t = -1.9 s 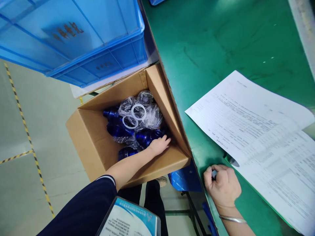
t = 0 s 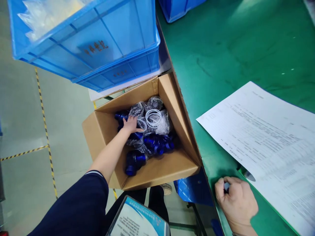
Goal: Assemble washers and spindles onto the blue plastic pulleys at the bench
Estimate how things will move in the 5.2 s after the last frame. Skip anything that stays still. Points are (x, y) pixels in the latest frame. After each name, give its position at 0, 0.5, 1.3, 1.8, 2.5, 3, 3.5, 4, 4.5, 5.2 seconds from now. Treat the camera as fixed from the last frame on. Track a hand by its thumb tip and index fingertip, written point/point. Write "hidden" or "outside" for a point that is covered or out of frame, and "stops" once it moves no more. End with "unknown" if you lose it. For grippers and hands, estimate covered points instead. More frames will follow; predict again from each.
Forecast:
blue plastic pulley: (134, 134) (131, 132) (114, 118) (110, 117) (140, 119) (144, 122) stops
white ring washers: (141, 125) (140, 125) (118, 103) (114, 103) (133, 109) (135, 120) (145, 122) (155, 124) (147, 139) (136, 159)
stack of white ring washers: (154, 118) (154, 118) (154, 118) (154, 118) (154, 118) (154, 118) (152, 120) (151, 123) (142, 137) (129, 158)
clear plastic bag of dark parts: (137, 144) (137, 144) (137, 144) (137, 144) (137, 144) (137, 144) (137, 144) (137, 144) (147, 142) (155, 141)
left hand: (144, 131)/(139, 116) (134, 125)/(136, 126) (108, 113)/(113, 109) (106, 111)/(110, 107) (135, 119)/(133, 113) (132, 115)/(130, 116) (164, 116)/(163, 112) (148, 115)/(151, 114) unknown

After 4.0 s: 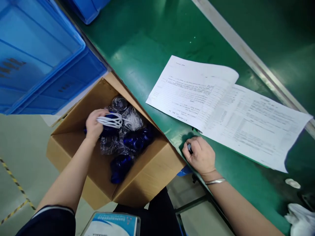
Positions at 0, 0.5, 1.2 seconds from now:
white ring washers: (109, 120) (107, 137) (103, 162)
stack of white ring washers: (112, 121) (108, 138) (101, 164)
clear plastic bag of dark parts: (112, 144) (115, 140) (120, 136)

